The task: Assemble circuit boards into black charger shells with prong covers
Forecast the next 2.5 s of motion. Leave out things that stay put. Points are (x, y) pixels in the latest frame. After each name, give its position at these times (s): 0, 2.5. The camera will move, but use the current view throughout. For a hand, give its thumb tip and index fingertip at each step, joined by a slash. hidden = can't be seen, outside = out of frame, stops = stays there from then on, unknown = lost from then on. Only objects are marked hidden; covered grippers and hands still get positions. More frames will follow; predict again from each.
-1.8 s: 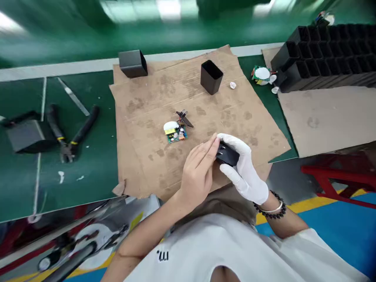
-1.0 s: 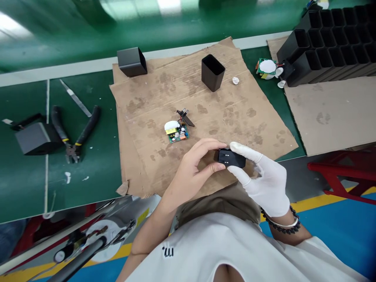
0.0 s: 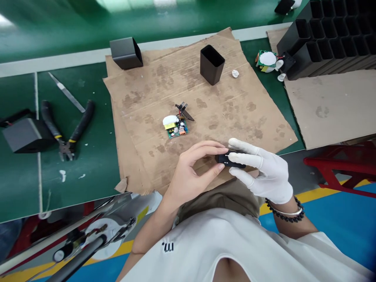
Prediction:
black charger with prongs: (231, 159) outside
right hand: (232, 167)/(226, 156) (257, 105)/(232, 110)

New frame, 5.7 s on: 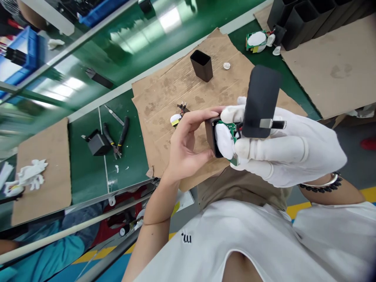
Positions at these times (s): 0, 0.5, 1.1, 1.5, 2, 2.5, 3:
black charger shell: hidden hidden (205, 146) (191, 128) (182, 124) (174, 120) (179, 121)
left hand: (230, 157)/(217, 119) (231, 154)/(219, 122) (232, 158)/(219, 132) (225, 140)/(213, 123) (197, 149)/(185, 141) (197, 143)/(189, 127) (208, 138)/(205, 118)
right hand: (228, 150)/(232, 159) (224, 149)/(221, 148) (231, 136)/(229, 129) (222, 133)/(216, 127) unknown

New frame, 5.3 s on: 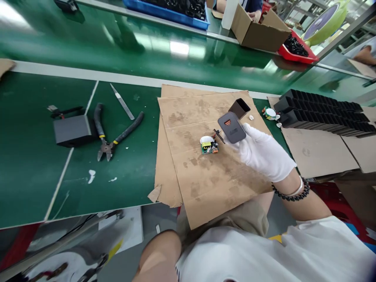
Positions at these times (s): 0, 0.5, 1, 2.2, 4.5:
black charger shell: (232, 128) (204, 67) (227, 65) stops
black charger shell: (239, 108) (239, 108) (239, 108) (262, 165) (318, 187)
circuit board with wired prong cover: (209, 145) (209, 145) (213, 138) (280, 169) (305, 186)
right hand: (238, 119)/(229, 119) (195, 69)/(199, 60) (202, 151)/(203, 144) (296, 166)/(283, 159) (312, 197)/(286, 194)

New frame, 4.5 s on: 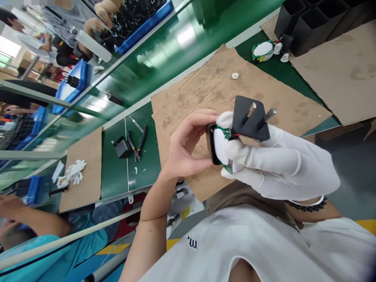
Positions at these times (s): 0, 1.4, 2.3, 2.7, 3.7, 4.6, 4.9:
left hand: (226, 175)/(220, 122) (227, 162)/(213, 138) (201, 156)/(190, 145) (194, 150)/(191, 137) (209, 152)/(206, 138) (212, 149)/(211, 140) (212, 149)/(211, 138)
right hand: (223, 157)/(208, 159) (216, 148)/(224, 141) (218, 147)/(206, 142) (218, 147)/(210, 145) (213, 150)/(204, 145) stops

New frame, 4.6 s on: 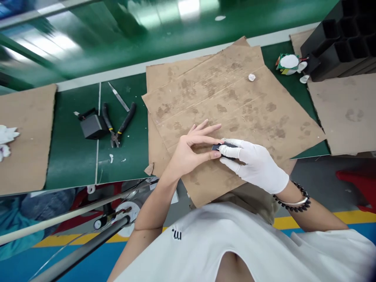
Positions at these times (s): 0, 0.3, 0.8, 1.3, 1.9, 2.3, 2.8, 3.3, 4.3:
black charger shell: (220, 149) (219, 149) (213, 145) (226, 121) (230, 128) (218, 124) (226, 125) (226, 125) (213, 109)
left hand: (225, 156)/(224, 145) (225, 156)/(225, 142) (206, 136)/(216, 135) (198, 133)/(203, 130) (215, 144)/(220, 140) (214, 144)/(219, 141) (215, 144)/(219, 141) (214, 143)/(218, 140) (212, 146)/(219, 143)
right hand: (223, 155)/(213, 150) (225, 154)/(216, 150) (223, 153)/(214, 149) (252, 137)/(247, 130) (242, 137)/(247, 129) (241, 133)/(249, 134) (238, 136)/(253, 135) (234, 137)/(249, 139) (255, 118)/(245, 121)

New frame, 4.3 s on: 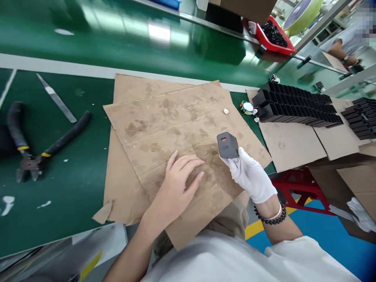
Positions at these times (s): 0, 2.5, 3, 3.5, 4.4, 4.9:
black charger shell: (227, 146) (165, 31) stops
circuit board with wired prong cover: hidden (223, 125) (223, 125) (223, 125) (222, 122) (215, 124)
row of black charger shells: hidden (281, 116) (278, 117) (257, 116) (176, 115) (176, 115)
right hand: (237, 146)/(228, 148) (285, 107)/(302, 94) (269, 111)/(287, 97) unknown

